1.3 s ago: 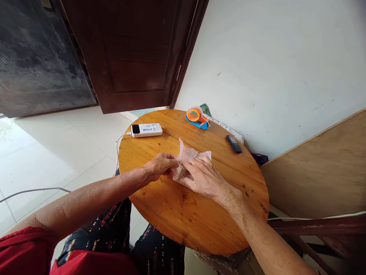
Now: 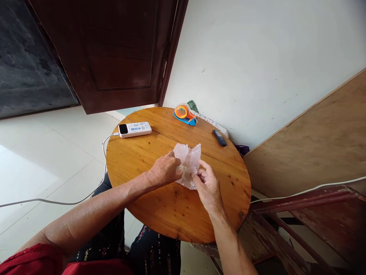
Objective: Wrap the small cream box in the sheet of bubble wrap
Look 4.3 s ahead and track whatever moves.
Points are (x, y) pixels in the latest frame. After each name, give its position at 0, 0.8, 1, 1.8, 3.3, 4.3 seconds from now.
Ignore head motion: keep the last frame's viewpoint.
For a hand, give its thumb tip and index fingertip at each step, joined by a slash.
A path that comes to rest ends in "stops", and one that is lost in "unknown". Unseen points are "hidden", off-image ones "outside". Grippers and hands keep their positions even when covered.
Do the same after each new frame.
sheet of bubble wrap: (188, 164) (179, 157) (178, 157) (178, 163) (181, 174) (179, 171)
small cream box: (186, 175) hidden hidden hidden hidden (179, 175)
left hand: (179, 170)/(177, 170) (186, 175)/(181, 164) (183, 175)/(178, 159) (175, 178)/(180, 160) (175, 174)/(180, 165) (181, 177)/(180, 168)
right hand: (192, 172)/(196, 160) (186, 172)/(185, 156) (186, 174)/(182, 156) (189, 166)/(190, 162) (187, 178)/(180, 172) (185, 166)/(183, 172)

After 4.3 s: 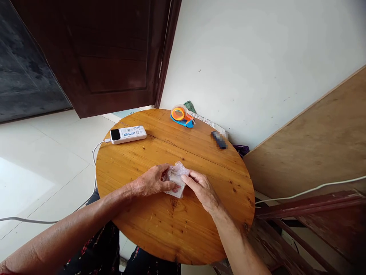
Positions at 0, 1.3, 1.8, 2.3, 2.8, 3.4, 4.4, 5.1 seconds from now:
sheet of bubble wrap: (176, 180) (175, 174) stops
small cream box: (176, 183) (175, 173) stops
left hand: (178, 187)/(176, 175) (174, 169)/(172, 153) (174, 178)/(178, 170) (174, 178)/(177, 170) (172, 177)/(175, 169) (172, 179)/(175, 170) (172, 179)/(175, 169) (158, 166)/(163, 164)
right hand: (182, 174)/(180, 180) (180, 164)/(175, 166) (180, 162)/(177, 167) (181, 168)/(174, 165) (181, 174)/(175, 170) (184, 173)/(176, 170) (181, 174)/(173, 172) (192, 165)/(192, 167)

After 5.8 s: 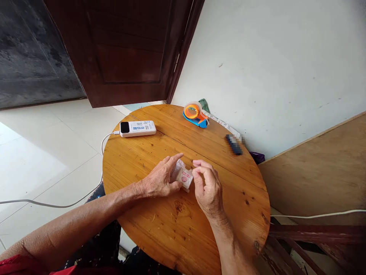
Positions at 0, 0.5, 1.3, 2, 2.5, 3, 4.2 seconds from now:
sheet of bubble wrap: (182, 175) (188, 177) (184, 184) (186, 178) (186, 175) (190, 176) (188, 172)
small cream box: (185, 177) (185, 182) (207, 189) (234, 197) stops
left hand: (179, 183)/(182, 154) (183, 192)/(185, 156) (186, 185)/(190, 163) (174, 167)/(181, 156) (176, 165)/(173, 154) (185, 180)/(187, 165) (173, 170)/(173, 148)
right hand: (197, 171)/(192, 172) (214, 162)/(207, 162) (201, 162)/(200, 159) (204, 164)/(202, 170) (207, 163)/(205, 168) (207, 163)/(206, 167) (219, 165)/(207, 163)

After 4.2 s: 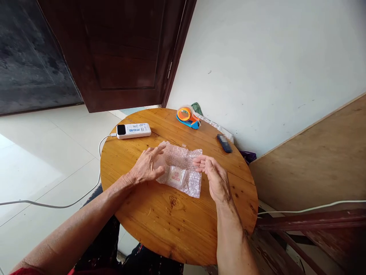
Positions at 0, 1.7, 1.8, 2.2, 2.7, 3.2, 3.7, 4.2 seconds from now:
sheet of bubble wrap: (181, 168) (166, 175) (167, 176) stops
small cream box: (177, 176) (177, 176) (177, 176) (177, 176) (177, 176) (177, 176) (196, 186) (176, 173)
right hand: (207, 160)/(198, 159) (151, 182)/(148, 178) (165, 174)/(162, 175) (187, 180)/(188, 170) (197, 183)/(189, 175) (235, 191)/(243, 178) (199, 184)/(202, 171) (176, 177)/(180, 163)

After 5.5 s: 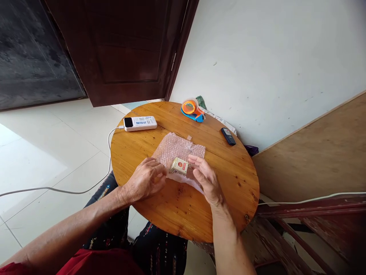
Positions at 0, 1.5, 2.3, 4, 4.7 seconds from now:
sheet of bubble wrap: (180, 162) (182, 161) (181, 155) (192, 161) (186, 153)
small cream box: (180, 167) (180, 167) (179, 165) (189, 173) hidden
left hand: (163, 175)/(165, 179) (175, 163)/(174, 165) (158, 158)/(155, 151) (181, 170)/(182, 173) (183, 172)/(186, 162)
right hand: (195, 171)/(190, 157) (192, 164)/(191, 163) (176, 172)/(173, 167) (195, 171)/(204, 159) (189, 169)/(186, 157)

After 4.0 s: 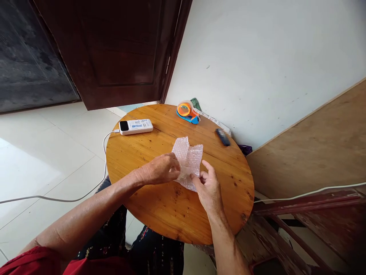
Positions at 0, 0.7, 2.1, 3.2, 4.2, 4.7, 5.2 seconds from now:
sheet of bubble wrap: (188, 163) (182, 155) (180, 162) (182, 161) (181, 166) (177, 178) (177, 170)
small cream box: (185, 174) hidden hidden hidden hidden hidden (175, 177)
left hand: (177, 172)/(179, 175) (180, 174)/(182, 163) (177, 176)/(186, 155) (176, 177)/(186, 164) (175, 171)/(173, 155) (171, 180)/(179, 169) (175, 166)/(168, 169)
right hand: (191, 173)/(199, 160) (185, 170)/(182, 159) (195, 158)/(195, 150) (184, 150)/(185, 149) (186, 169)/(187, 171) (182, 183)/(178, 181) (179, 165)/(181, 166)

